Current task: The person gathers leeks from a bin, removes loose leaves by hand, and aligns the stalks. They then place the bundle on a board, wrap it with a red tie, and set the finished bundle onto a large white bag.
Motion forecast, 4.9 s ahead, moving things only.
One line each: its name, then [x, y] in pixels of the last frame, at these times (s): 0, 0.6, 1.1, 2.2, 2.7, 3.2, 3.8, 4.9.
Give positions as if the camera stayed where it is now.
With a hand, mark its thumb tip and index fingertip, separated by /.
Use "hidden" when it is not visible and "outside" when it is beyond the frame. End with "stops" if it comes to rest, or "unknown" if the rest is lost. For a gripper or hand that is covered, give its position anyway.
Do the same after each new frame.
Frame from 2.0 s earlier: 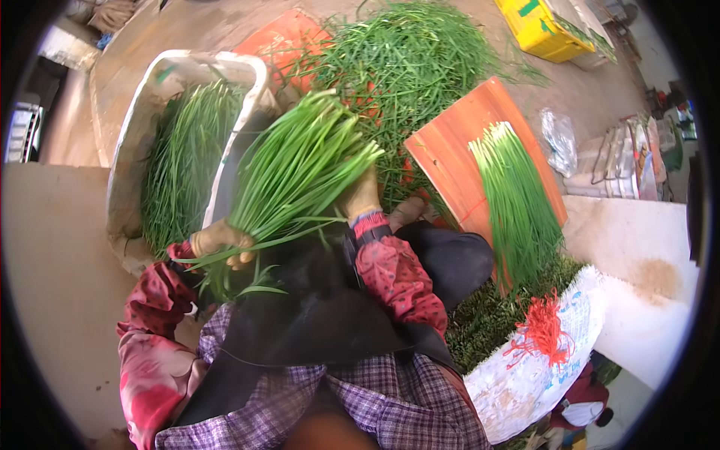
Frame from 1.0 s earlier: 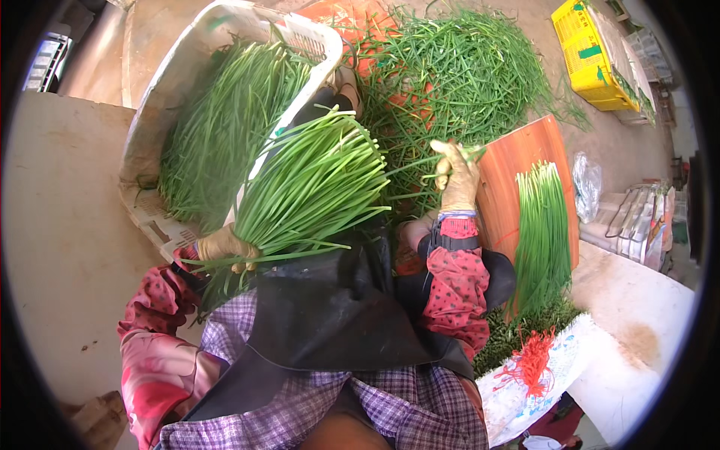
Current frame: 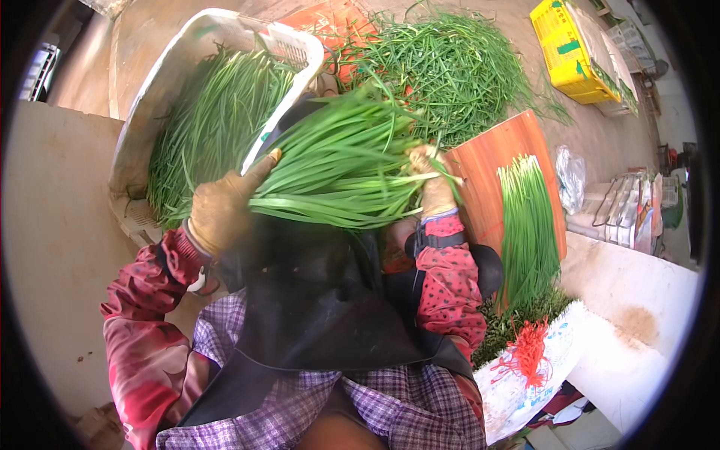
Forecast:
bunch of green leeks: [332, 169] [306, 178] [305, 188] [292, 184] [279, 184] [284, 185] [271, 181] [318, 182]
handful of loose leek leaves: [430, 166] [365, 153] [342, 129] [405, 131] [385, 187] [364, 159] hidden hidden
left hand: [246, 197]/[274, 153] [241, 218]/[265, 189] [236, 228]/[262, 199] [233, 225]/[234, 185] [236, 238]/[228, 202] [239, 239]/[233, 204] [225, 231]/[225, 208] [272, 222]/[265, 239]
right hand: [416, 149]/[414, 147] [355, 160]/[358, 163] [345, 136]/[353, 125] [406, 100]/[404, 101] [378, 182]/[367, 193] [369, 174]/[376, 170] [387, 137]/[376, 138] [388, 164]/[369, 159]

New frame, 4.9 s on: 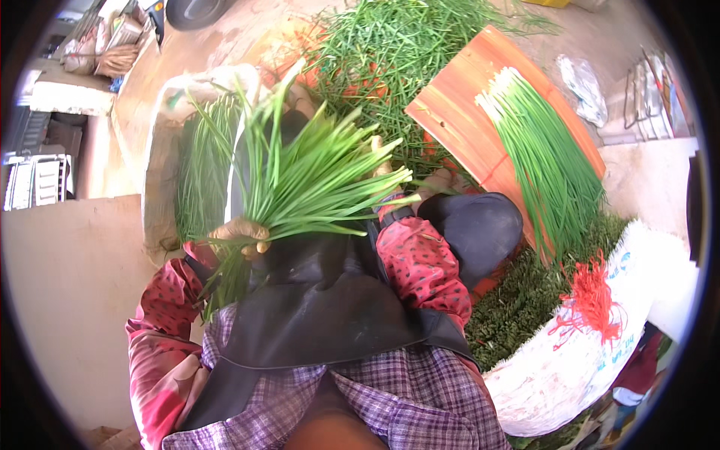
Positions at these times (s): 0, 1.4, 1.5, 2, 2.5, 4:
bunch of green leeks: [298, 180] [278, 225] [282, 224] [280, 214] [280, 216] [380, 168]
left hand: [265, 227]/[262, 243] [240, 285]/[242, 295] [244, 284]/[245, 296] [245, 275]/[248, 280] [251, 287]/[258, 280] [281, 195]/[295, 145]
right hand: [374, 143]/[356, 145] [365, 167]/[360, 168] [338, 177]/[335, 174] [326, 248]/[329, 239] [330, 228]/[334, 224] [351, 142]/[338, 122]

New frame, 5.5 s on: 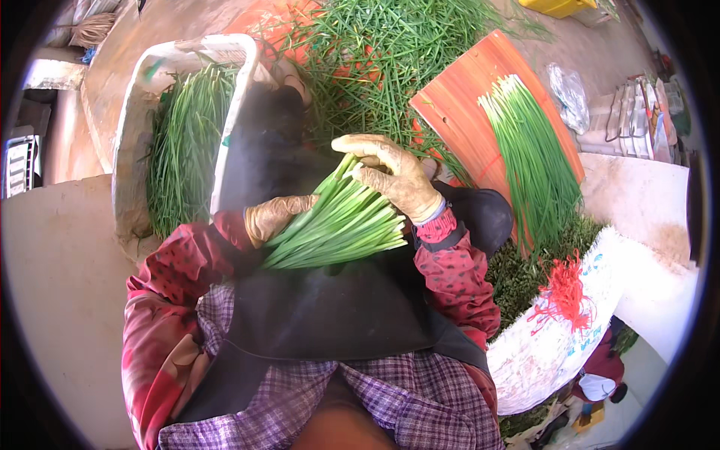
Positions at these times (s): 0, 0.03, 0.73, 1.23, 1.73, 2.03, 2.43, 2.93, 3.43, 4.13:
bunch of green leeks: [335, 223] [333, 223] [322, 221] [306, 207] [314, 209] [313, 210] [313, 210] [313, 212] [320, 210] [309, 208]
left hand: [319, 199]/[338, 212] [318, 198]/[336, 211] [305, 191]/[327, 204] [277, 182]/[311, 185] [296, 207]/[314, 196] [294, 204]/[310, 197] [296, 205]/[312, 198] [300, 209]/[316, 197] [302, 219]/[324, 197] [295, 215]/[308, 201]
right hand: [366, 166]/[350, 135] [362, 172]/[349, 139] [337, 162]/[326, 134] [389, 88]/[392, 83] [326, 158]/[322, 156] [332, 149]/[334, 156] [328, 162]/[334, 165] [380, 106]/[380, 112] [337, 134]/[333, 137] [337, 166]/[344, 164]

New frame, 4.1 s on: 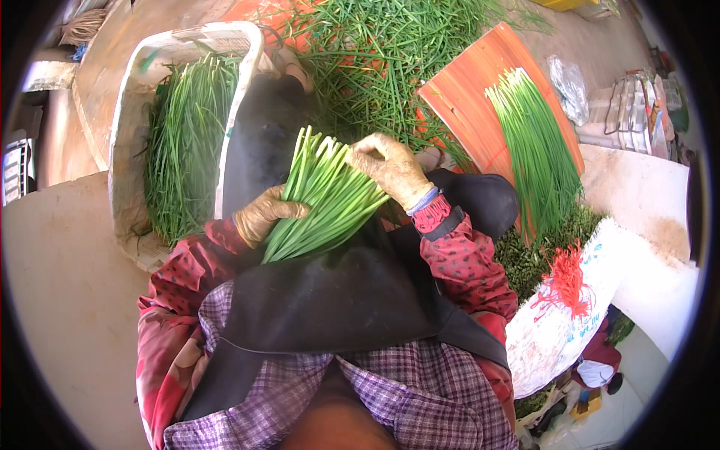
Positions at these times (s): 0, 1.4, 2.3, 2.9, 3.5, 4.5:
bunch of green leeks: [322, 200] [312, 199] [308, 196] [306, 206] [295, 218] [316, 104]
left hand: [308, 208]/[320, 193] [298, 200]/[316, 185] [297, 207]/[311, 183] [310, 208]/[323, 189] [312, 163]/[327, 167] [337, 87]/[416, 113]
right hand: [350, 157]/[356, 155] [360, 194]/[354, 176] [385, 180]/[388, 154] [322, 142]/[318, 128] [321, 144]/[318, 138] [354, 137]/[361, 122]

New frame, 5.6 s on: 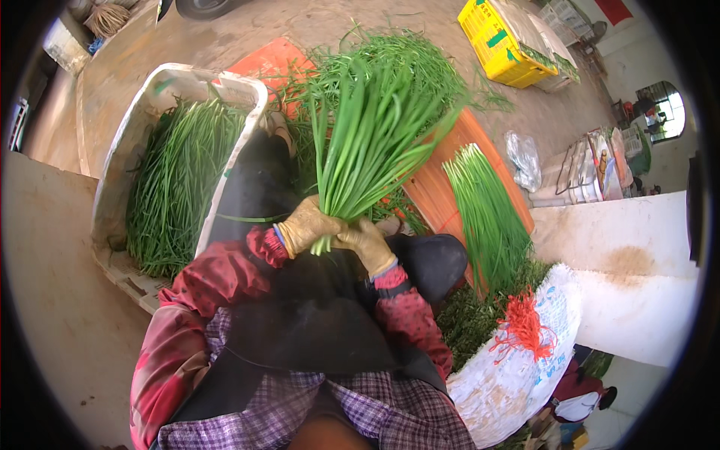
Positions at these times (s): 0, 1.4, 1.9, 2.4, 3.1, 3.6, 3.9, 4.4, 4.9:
bunch of green leeks: [366, 141] [477, 189] [440, 322] [452, 284] [484, 190] [481, 205] stops
red tie: [448, 221] [448, 221] [448, 221] [448, 221] [448, 221] [448, 221] [448, 221] [448, 221] [461, 209]
left hand: [340, 227]/[349, 211] [343, 118]/[383, 87] [438, 275]/[463, 267] [452, 242]/[463, 234] [470, 168]/[503, 146] [453, 197]/[493, 182] [464, 187]/[492, 182] [454, 182]/[480, 173] [457, 188]/[482, 172]
right hand: [345, 219]/[342, 208] [384, 167]/[423, 97] [450, 318]/[479, 262] [438, 289]/[485, 234] [483, 205]/[501, 180] [476, 207]/[492, 186] [494, 174]/[500, 167] [478, 197]/[475, 187] [458, 214]/[459, 215]

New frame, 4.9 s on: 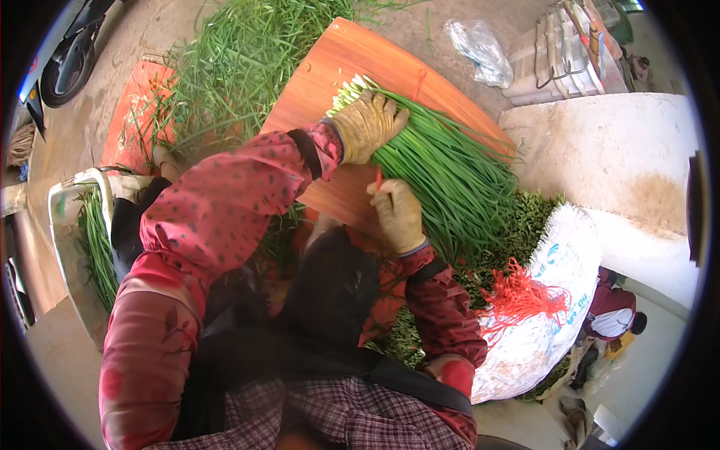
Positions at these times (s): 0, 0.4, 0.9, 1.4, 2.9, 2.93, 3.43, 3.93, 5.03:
red tie: [378, 180] [377, 169] [405, 141] [406, 142] [412, 145] stops
left hand: [370, 142]/[400, 106] [370, 145]/[396, 107] [393, 64]/[397, 51] [398, 74]/[396, 72] [185, 102]/[182, 89] [213, 95]/[209, 81] [337, 124]/[340, 117] [357, 112]/[359, 101] [329, 121]/[331, 112]
right hand: [376, 189]/[379, 189] [387, 173]/[386, 165] [405, 117]/[408, 116] [404, 121]/[411, 119] [409, 121]/[409, 116] stops

